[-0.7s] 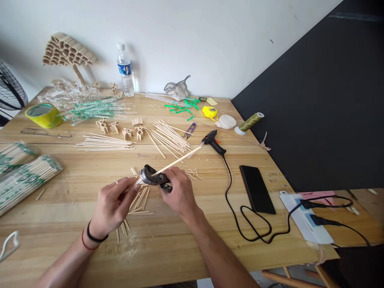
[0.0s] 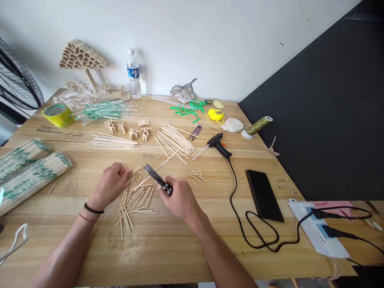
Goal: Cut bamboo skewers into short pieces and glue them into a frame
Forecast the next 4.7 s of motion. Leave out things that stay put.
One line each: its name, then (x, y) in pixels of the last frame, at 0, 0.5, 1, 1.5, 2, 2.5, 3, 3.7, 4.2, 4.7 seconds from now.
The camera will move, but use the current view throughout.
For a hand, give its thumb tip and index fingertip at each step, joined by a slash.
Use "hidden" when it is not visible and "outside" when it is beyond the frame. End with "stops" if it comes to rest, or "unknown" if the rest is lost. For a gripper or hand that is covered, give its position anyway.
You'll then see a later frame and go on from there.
metal cutting pliers with black handles: (157, 178) (153, 193) (151, 189) (173, 173) (188, 164) (191, 164) (184, 170) (159, 182) stops
glued bamboo stick frame: (118, 182) (112, 186) (112, 186) (112, 186) (115, 182) (137, 190) (137, 190) (132, 188) (131, 188) (119, 180)
bamboo skewer: (161, 166) (156, 167) (148, 155) (160, 170) (163, 176) (166, 176) (163, 178) (163, 177) (163, 172) (160, 169)
left hand: (133, 168)/(126, 175) (143, 188)/(155, 178) (136, 176)/(146, 173) (147, 185)/(150, 188) (128, 174)/(126, 176) (151, 190)/(153, 189) (152, 186)/(148, 193) (143, 187)/(144, 188) (143, 185)/(143, 188) (132, 167)/(125, 173)
right hand: (161, 188)/(164, 191) (154, 198)/(153, 196) (155, 195)/(155, 194) (160, 177)/(158, 177) (169, 170)/(169, 173) (170, 170)/(170, 173) (167, 174)/(165, 179) (167, 186)/(161, 166) (165, 187)/(163, 182) (162, 189)/(164, 190)

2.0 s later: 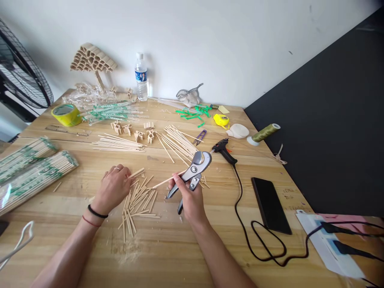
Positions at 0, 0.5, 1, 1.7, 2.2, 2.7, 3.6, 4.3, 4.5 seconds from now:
metal cutting pliers with black handles: (194, 170) (197, 170) (190, 175) (164, 186) (163, 182) (162, 184) (156, 196) (178, 177) (180, 177)
glued bamboo stick frame: (120, 184) (143, 194) (143, 194) (138, 191) (137, 191) (124, 182) (118, 188) stops
bamboo skewer: (168, 180) (171, 180) (168, 182) (168, 181) (168, 176) (164, 173) (154, 177) (161, 185) (161, 186)
left hand: (132, 176)/(130, 178) (156, 194)/(157, 193) (156, 189)/(152, 197) (148, 190)/(148, 192) (148, 188)/(147, 191) (136, 169)/(130, 175) (148, 190)/(158, 185) (153, 192)/(161, 198) (153, 192)/(162, 194)
right hand: (175, 175)/(174, 177) (176, 175)/(175, 177) (172, 178)/(170, 183) (171, 190)/(166, 170) (169, 191)/(167, 186) (166, 194)/(168, 194) (157, 201)/(157, 199) (164, 183)/(162, 185) (164, 183)/(163, 185)

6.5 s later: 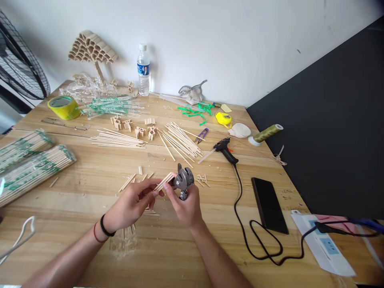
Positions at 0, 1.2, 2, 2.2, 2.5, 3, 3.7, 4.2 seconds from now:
metal cutting pliers with black handles: (182, 181) (179, 190) (170, 192) (161, 189) (155, 180) (195, 200) (195, 211) (204, 212)
glued bamboo stick frame: (151, 194) (150, 190) (93, 223) (95, 237) (93, 224) (53, 261) hidden outside
bamboo skewer: (166, 183) (162, 180) (166, 209) (162, 208) hidden hidden hidden hidden
left hand: (158, 192)/(166, 183) (157, 187)/(158, 185) (120, 213)/(126, 207) (120, 231)/(129, 222) (121, 213)/(128, 210) (95, 227)/(104, 221) outside/(117, 252) (126, 253)/(128, 227)
right hand: (165, 183)/(168, 181) (170, 187)/(169, 177) (172, 202)/(172, 206) (165, 199)/(165, 202) (160, 189)/(162, 186) (195, 208)/(197, 199) (190, 217)/(195, 199) (125, 258)/(125, 249)

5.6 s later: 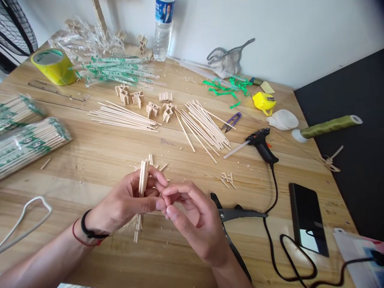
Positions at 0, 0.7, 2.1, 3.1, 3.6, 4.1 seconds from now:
glued bamboo stick frame: (140, 201) (143, 204) (146, 204) (146, 204) (145, 205) (147, 210)
left hand: (168, 203)/(167, 186) (168, 207)/(169, 191) (169, 212)/(173, 196) (169, 213)/(172, 197) (165, 209)/(172, 196) (168, 210)/(168, 207)
right hand: (168, 208)/(164, 198) (167, 212)/(158, 210) (166, 213)/(164, 214) (167, 214)/(164, 215) (173, 208)/(173, 204) (172, 200)/(168, 198)

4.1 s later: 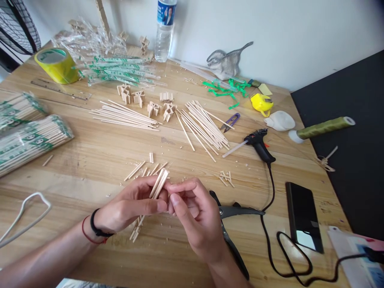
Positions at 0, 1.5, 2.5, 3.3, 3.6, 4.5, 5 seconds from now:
glued bamboo stick frame: (149, 205) (142, 204) (140, 210) (145, 208) (146, 209) stops
left hand: (169, 204)/(169, 202) (160, 182)/(157, 198) (155, 186)/(154, 205) (156, 191)/(157, 207) (158, 191)/(159, 209) (166, 200)/(167, 213) (167, 198)/(168, 209)
right hand: (173, 195)/(169, 193) (175, 196)/(160, 192) (167, 206)/(156, 201) (171, 206)/(161, 203) (172, 205)/(162, 206) (165, 212)/(166, 197) (168, 207)/(173, 206)

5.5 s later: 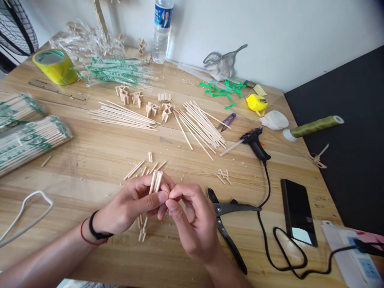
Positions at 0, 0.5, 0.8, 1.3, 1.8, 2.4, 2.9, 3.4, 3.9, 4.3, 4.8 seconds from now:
glued bamboo stick frame: (149, 206) (150, 205) (149, 205) (150, 205) (150, 207) (147, 212) (147, 213) (145, 211) stops
left hand: (167, 195)/(167, 205) (166, 194)/(168, 204) (166, 197)/(167, 209) (167, 199)/(169, 210) (159, 195)/(157, 210) (149, 202)/(144, 213) (152, 207)/(146, 212) (158, 199)/(152, 204) (160, 196)/(151, 201) stops
right hand: (170, 202)/(168, 202) (168, 203)/(174, 200) (167, 206)/(174, 199) (166, 209)/(173, 197) (163, 213)/(171, 196) (166, 210)/(167, 199) (166, 211)/(162, 206) (165, 205)/(160, 200) (166, 198)/(163, 201) (165, 198)/(166, 198) (165, 197)/(162, 200)

